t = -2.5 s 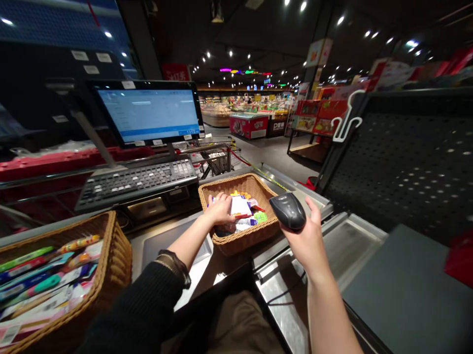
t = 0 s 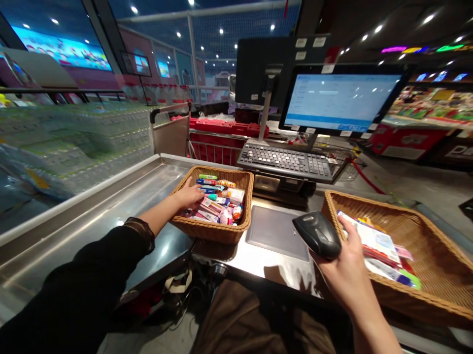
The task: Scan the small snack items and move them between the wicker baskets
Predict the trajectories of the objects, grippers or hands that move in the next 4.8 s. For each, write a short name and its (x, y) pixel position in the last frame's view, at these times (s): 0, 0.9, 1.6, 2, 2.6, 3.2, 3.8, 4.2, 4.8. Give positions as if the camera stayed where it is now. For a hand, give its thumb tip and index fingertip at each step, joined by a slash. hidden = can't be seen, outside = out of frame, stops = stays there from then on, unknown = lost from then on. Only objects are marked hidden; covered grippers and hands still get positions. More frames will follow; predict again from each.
black handheld barcode scanner: (318, 235) (309, 231) (309, 232) (376, 233) outside outside (456, 272) (353, 239) (315, 233)
long red, pink and white snack packet: (210, 206) (293, 200) (297, 200) (344, 204) (411, 242) (398, 238) (386, 237) stops
left hand: (195, 204)/(202, 201) (271, 200)/(278, 193) (273, 200)/(281, 193) (304, 203)/(309, 195) (365, 234)/(363, 229) (358, 236)/(358, 224) (305, 215)/(308, 207) (223, 194)/(226, 189) (199, 214)/(206, 210)
right hand: (312, 247)/(317, 236) (318, 245)/(313, 224) (320, 249)/(314, 229) (374, 252)/(378, 230) outside outside (434, 280)/(438, 267) (344, 249)/(345, 240) (312, 244)/(315, 236)

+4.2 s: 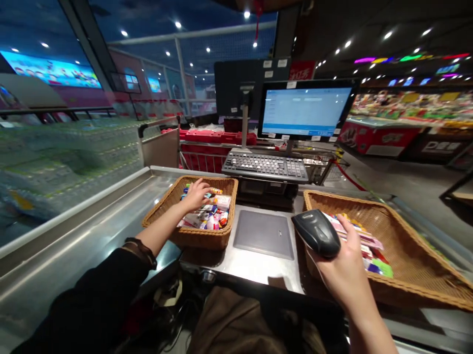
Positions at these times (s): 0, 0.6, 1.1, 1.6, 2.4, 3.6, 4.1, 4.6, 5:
black handheld barcode scanner: (318, 233) (287, 231) (289, 232) (295, 231) (282, 235) (381, 246) (457, 286) (443, 278) (384, 257)
long white snack packet with purple ends: hidden (198, 214) (197, 215) (206, 197) (257, 204) (307, 205) (354, 227) (351, 225) (350, 227)
left hand: (208, 201)/(212, 196) (187, 222)/(194, 218) (184, 215)/(192, 212) (201, 196)/(206, 194) (252, 206)/(255, 204) (296, 208)/(298, 205) (342, 227)/(341, 227) (330, 220)/(332, 216) (238, 198)/(241, 195)
right hand: (311, 243)/(312, 235) (284, 240)/(287, 233) (286, 242)/(288, 232) (293, 243)/(295, 228) (291, 247)/(289, 233) (375, 261)/(381, 245) (441, 295)/(444, 280) (431, 287)/(434, 276) (369, 264)/(374, 260)

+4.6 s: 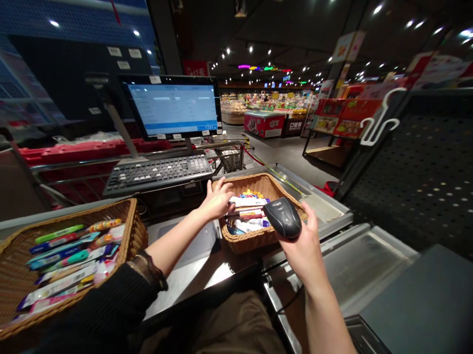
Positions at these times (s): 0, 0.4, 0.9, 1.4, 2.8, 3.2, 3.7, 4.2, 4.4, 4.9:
black handheld barcode scanner: (282, 217) (256, 221) (191, 239) (165, 254) (197, 243) (224, 239) (228, 237) (289, 217) (292, 219) (285, 220)
long white snack packet with purple ends: hidden hidden (81, 279) (80, 278) (159, 221) (198, 210) (202, 208) (246, 208) (247, 204) (244, 204)
left hand: (231, 205)/(232, 200) (134, 226)/(139, 220) (59, 303)/(70, 284) (63, 292)/(77, 278) (157, 221)/(164, 219) (198, 213)/(203, 210) (204, 210)/(207, 208) (248, 213)/(249, 212) (250, 220)/(252, 218) (249, 221)/(252, 218)
right hand: (278, 227)/(280, 217) (248, 232)/(254, 225) (189, 250)/(194, 238) (169, 265)/(166, 252) (206, 252)/(200, 230) (229, 250)/(226, 227) (232, 249)/(231, 226) (283, 228)/(286, 217) (286, 231)/(288, 219) (282, 232)/(283, 219)

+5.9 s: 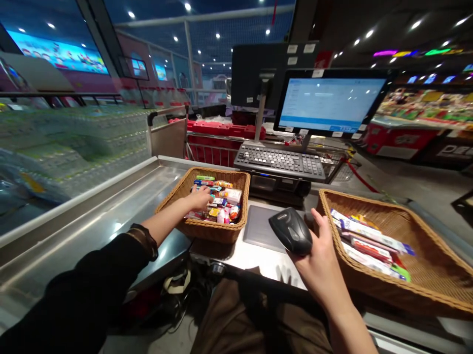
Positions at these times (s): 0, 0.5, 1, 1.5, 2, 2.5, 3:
black handheld barcode scanner: (290, 231) (287, 231) (299, 231) (302, 238) (301, 240) (300, 240) (337, 240)
yellow wrapped lollipop: hidden (212, 211) (224, 192) (279, 203) (287, 206) (287, 206) (313, 209)
left hand: (205, 210)/(209, 207) (205, 209)/(208, 211) (214, 191)/(215, 194) (259, 195)/(258, 198) (266, 196)/(265, 200) (266, 195)/(264, 200) (286, 199)/(284, 202)
right hand: (292, 243)/(290, 231) (290, 243)/(287, 229) (301, 242)/(300, 227) (309, 251)/(304, 232) (309, 256)/(305, 233) (307, 256)/(303, 232) (341, 258)/(343, 235)

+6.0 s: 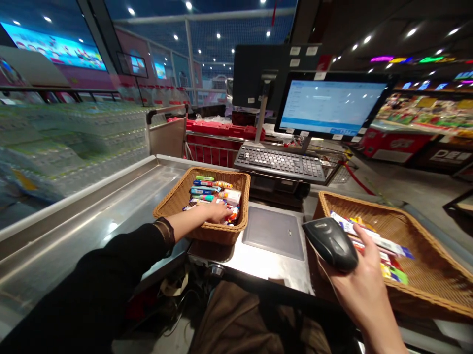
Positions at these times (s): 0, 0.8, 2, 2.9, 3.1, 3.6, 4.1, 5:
black handheld barcode scanner: (330, 244) (335, 246) (300, 234) (307, 239) (320, 244) (465, 294) outside outside
white and pink egg-shaped candy: (223, 216) (215, 213) (271, 196) (278, 198) (290, 198) (362, 236) (364, 253) hidden
left hand: (224, 225)/(227, 218) (211, 217)/(215, 216) (262, 201)/(271, 188) (267, 200)/(278, 190) (278, 201)/(288, 190) (351, 241)/(353, 227) (352, 260)/(347, 254) (354, 252)/(350, 246)
right hand: (324, 253)/(328, 247) (327, 255)/(331, 250) (312, 249)/(302, 232) (321, 256)/(310, 240) (332, 260)/(323, 241) (450, 302)/(454, 286) outside (458, 310)/(463, 305)

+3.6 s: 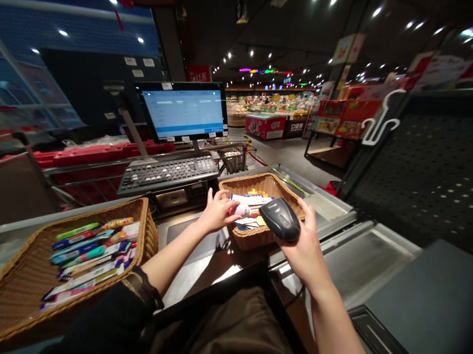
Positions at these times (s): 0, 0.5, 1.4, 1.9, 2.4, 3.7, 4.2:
black handheld barcode scanner: (280, 219) (294, 220) (290, 223) (259, 227) (230, 231) (216, 226) (219, 228)
white and pink egg-shaped candy: (242, 210) (251, 220) hidden hidden hidden hidden hidden
green candy stick: (78, 230) (78, 230) (78, 230) (80, 232) (82, 234) (192, 204) (194, 204)
left hand: (239, 217)/(239, 206) (249, 229)/(246, 226) (245, 223)/(244, 220) (103, 232)/(105, 228) (79, 249)/(82, 233) (187, 210)/(191, 204) (189, 210)/(193, 205)
right hand: (276, 230)/(277, 217) (289, 230)/(291, 217) (282, 231)/(286, 224) unknown

